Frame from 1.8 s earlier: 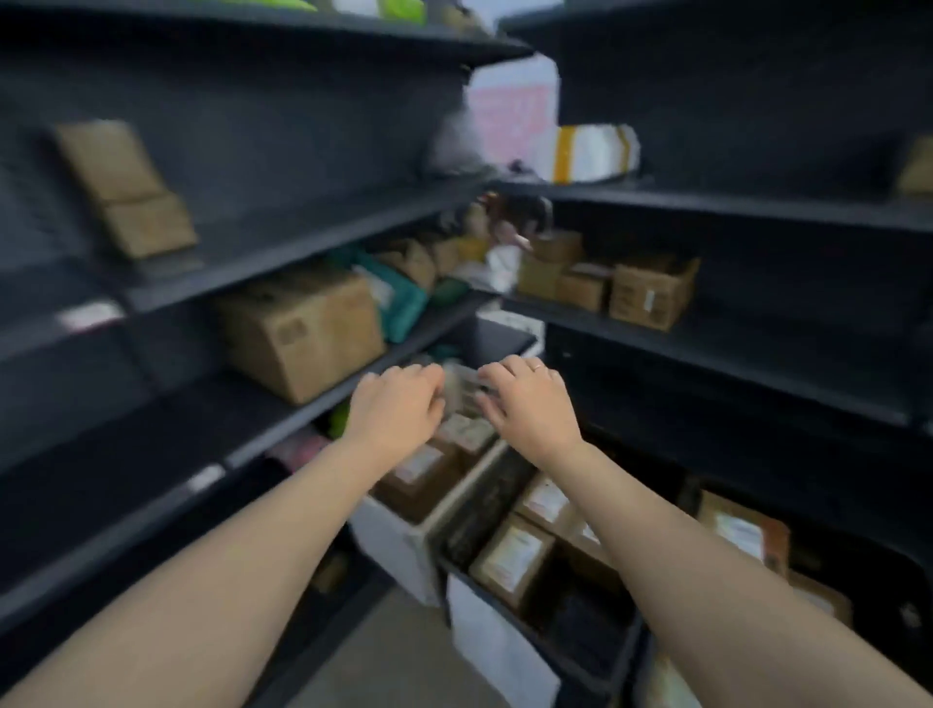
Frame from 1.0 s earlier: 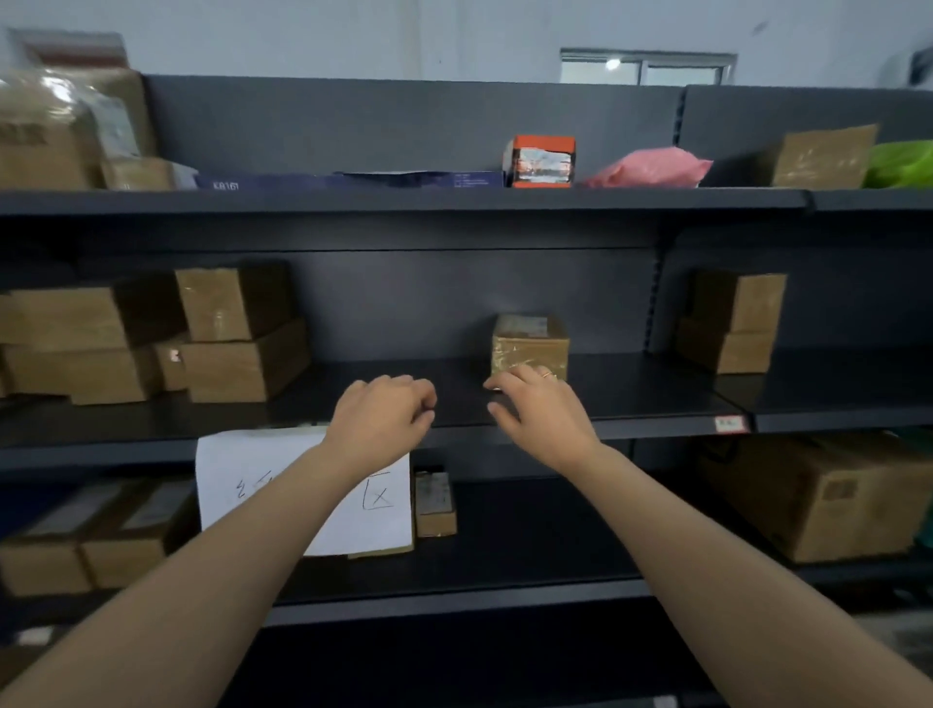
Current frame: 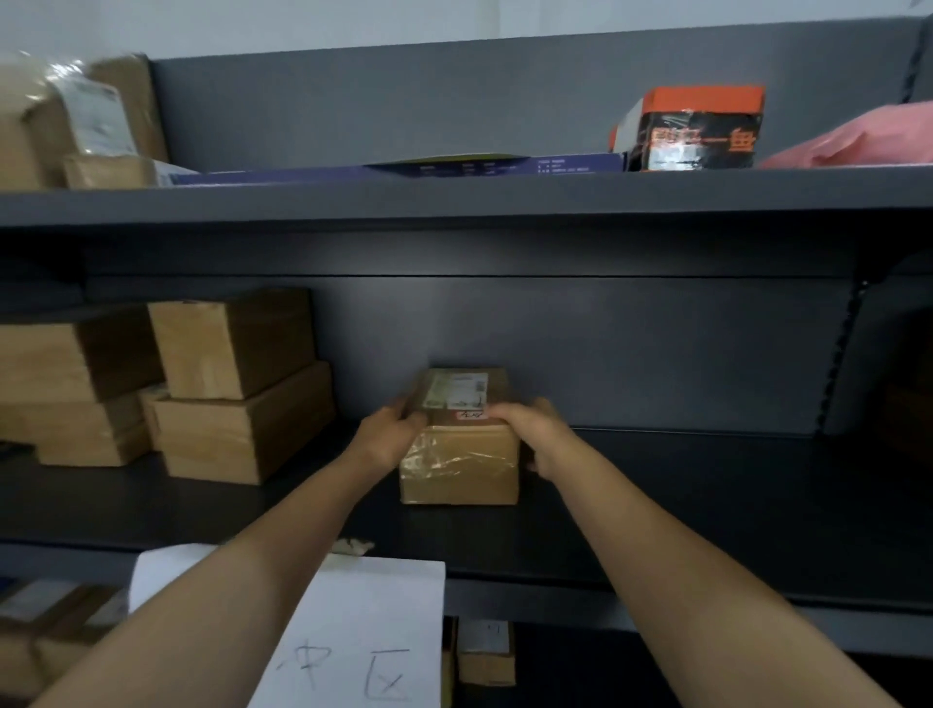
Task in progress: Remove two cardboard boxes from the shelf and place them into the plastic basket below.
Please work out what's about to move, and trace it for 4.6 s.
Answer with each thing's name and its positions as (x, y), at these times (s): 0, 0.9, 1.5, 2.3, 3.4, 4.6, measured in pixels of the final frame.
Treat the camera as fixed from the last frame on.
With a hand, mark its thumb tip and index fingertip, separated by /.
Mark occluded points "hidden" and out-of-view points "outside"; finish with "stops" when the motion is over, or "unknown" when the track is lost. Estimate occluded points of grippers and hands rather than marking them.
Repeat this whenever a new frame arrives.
taped cardboard box with scribbled label: (461, 435) (145, 426) (145, 426) (468, 441) (717, 523) hidden
narrow taped cardboard box with blue-marked label: (233, 343) (215, 339) (321, 366) (416, 429) (556, 441) hidden
left hand: (423, 411)/(418, 397) (195, 357)/(129, 304) (292, 361)/(287, 332) (386, 385)/(385, 406) (524, 457)/(514, 434) unknown
right hand: (480, 407)/(504, 410) (206, 335)/(263, 306) (341, 321)/(361, 333) (504, 394)/(532, 375) (793, 534)/(791, 518) unknown

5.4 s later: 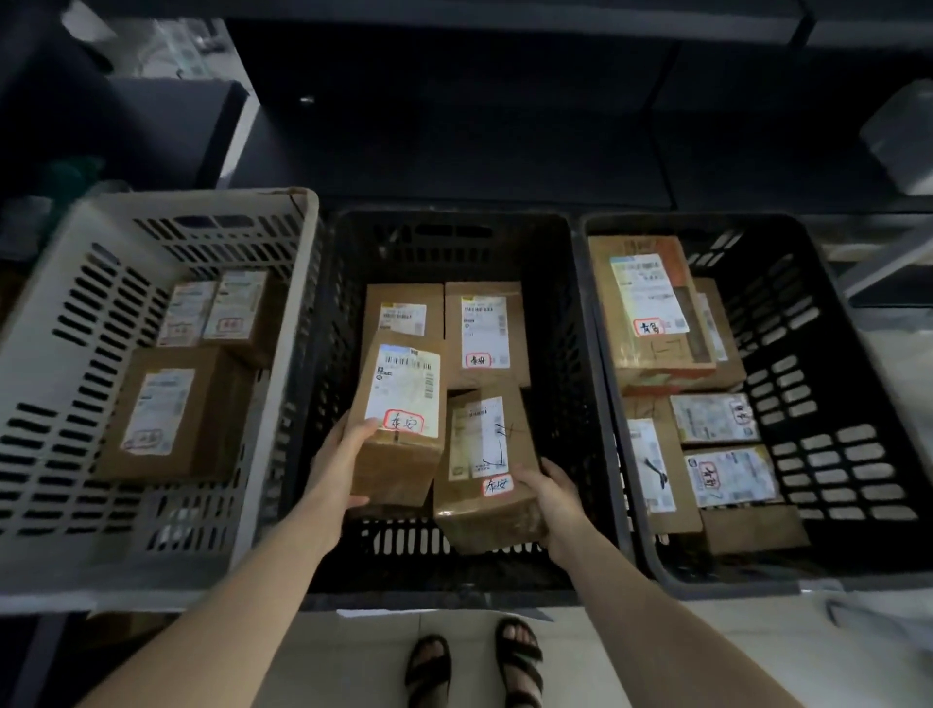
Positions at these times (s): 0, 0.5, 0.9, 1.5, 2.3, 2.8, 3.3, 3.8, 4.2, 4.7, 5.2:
taped cardboard box with scribbled label: (485, 467) (487, 476) (476, 486) stops
narrow taped cardboard box with blue-marked label: (399, 416) (405, 420) (416, 422) (397, 321) (382, 301) stops
left hand: (374, 418)/(369, 412) (379, 429)/(375, 425) (392, 437)/(391, 421) (381, 377)/(360, 337) (254, 372)/(250, 348) unknown
right hand: (504, 471)/(534, 463) (510, 483)/(519, 464) (469, 431)/(478, 417) (402, 368)/(417, 337) (350, 329)/(339, 296) unknown

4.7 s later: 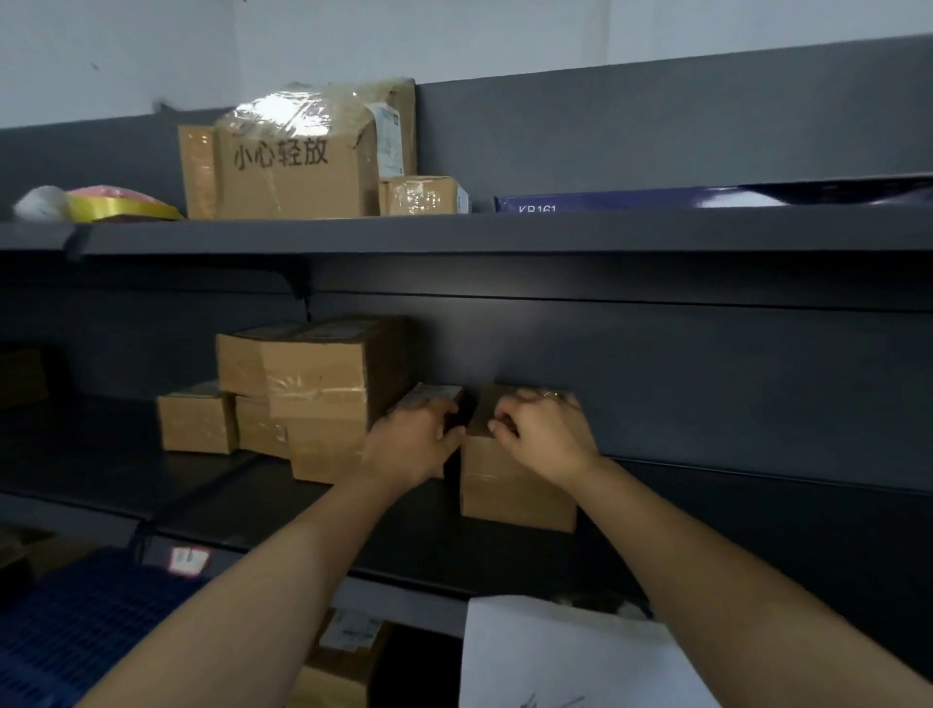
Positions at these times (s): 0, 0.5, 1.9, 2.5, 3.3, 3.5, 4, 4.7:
brown cardboard box with white label: (520, 464) (531, 433) (689, 473) (754, 466) hidden hidden hidden hidden
cardboard box marked 1-6: (335, 369) (337, 370) (569, 481) (608, 468) hidden hidden outside outside
left hand: (461, 421)/(456, 401) (321, 344)/(286, 308) (569, 448)/(576, 443) (607, 465)/(562, 458) unknown
right hand: (491, 416)/(497, 417) (355, 320)/(380, 342) (753, 441)/(737, 471) (858, 472)/(830, 487) unknown

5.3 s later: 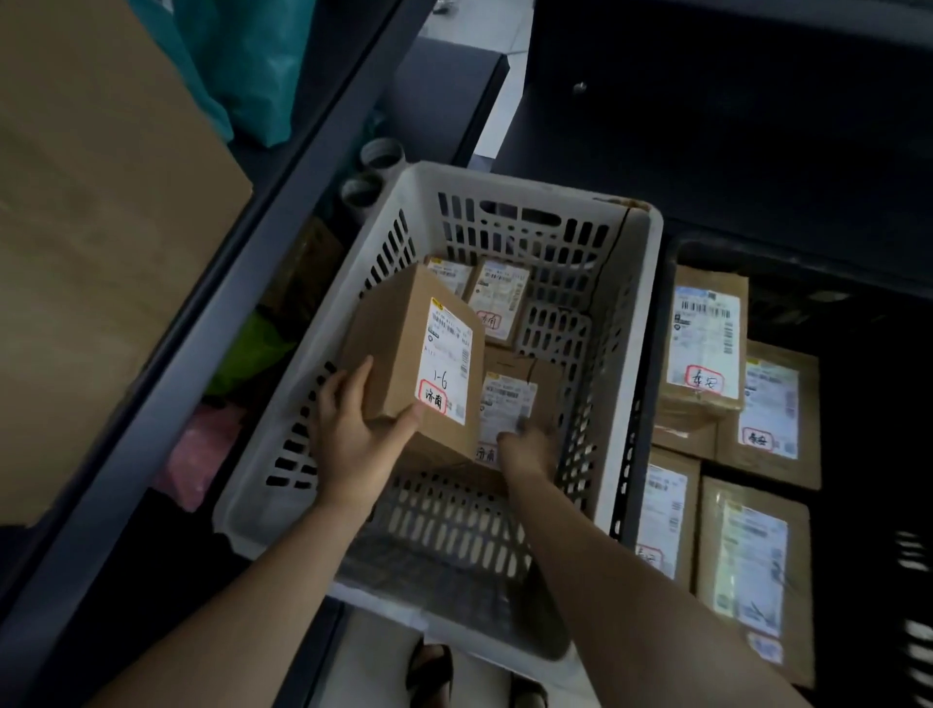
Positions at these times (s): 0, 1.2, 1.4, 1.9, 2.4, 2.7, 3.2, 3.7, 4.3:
cardboard box marked 1-6: (420, 365) (396, 366) (388, 379) stops
left hand: (423, 404)/(369, 355) (334, 425)/(342, 400) (312, 436)/(321, 404) unknown
right hand: (506, 436)/(513, 415) (435, 392)/(456, 383) (444, 402)/(448, 364) unknown

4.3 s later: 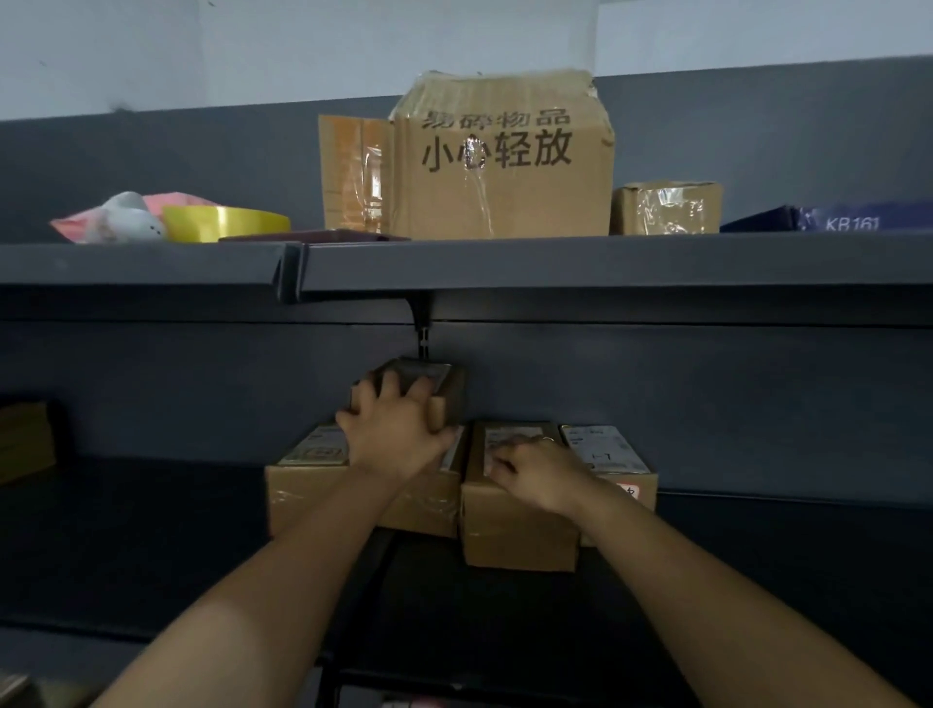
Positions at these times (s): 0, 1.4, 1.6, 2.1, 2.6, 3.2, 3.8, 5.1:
small cardboard box with check-marked label: (411, 397) (405, 577) (461, 570) outside hidden hidden hidden hidden
cardboard box with red-stamped label: (519, 499) (552, 572) (624, 577) outside hidden hidden hidden hidden
left hand: (451, 426)/(424, 375) (378, 581)/(336, 572) (418, 580)/(378, 553) outside unknown
right hand: (485, 461)/(484, 460) (580, 563)/(583, 553) (683, 581)/(673, 552) outside unknown

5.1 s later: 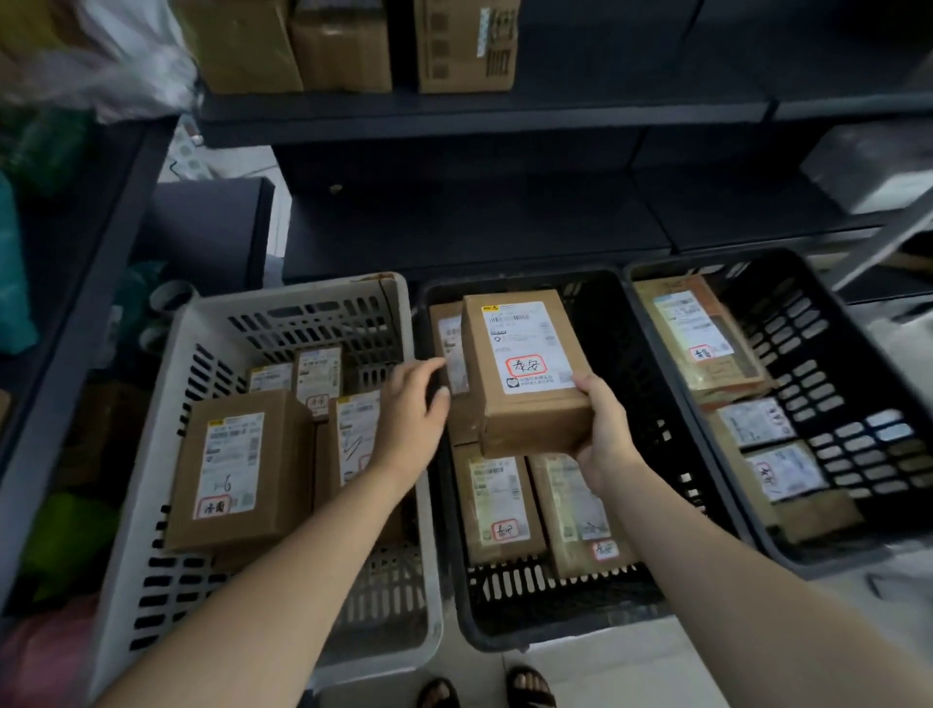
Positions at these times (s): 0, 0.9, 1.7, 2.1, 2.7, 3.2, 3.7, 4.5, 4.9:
small cardboard box with check-marked label: (357, 445) (357, 445) (362, 443) (359, 434) (357, 374) (363, 381) stops
cardboard box with red-stamped label: (526, 371) (533, 356) (539, 350) stops
left hand: (443, 386)/(443, 355) (512, 387)/(504, 353) (293, 417)/(293, 393) (276, 423)/(285, 397) (301, 389)/(306, 364) (311, 398)/(319, 380) (299, 441)/(311, 403) (294, 434)/(303, 404) (127, 526)/(133, 476)
right hand: (569, 375)/(556, 375) (557, 361)/(564, 330) (332, 415)/(345, 386) (317, 428)/(340, 382) (338, 371)/(348, 335) (363, 436)/(365, 409) (353, 562)/(313, 499) (333, 446)/(329, 421) (221, 462)/(199, 424)

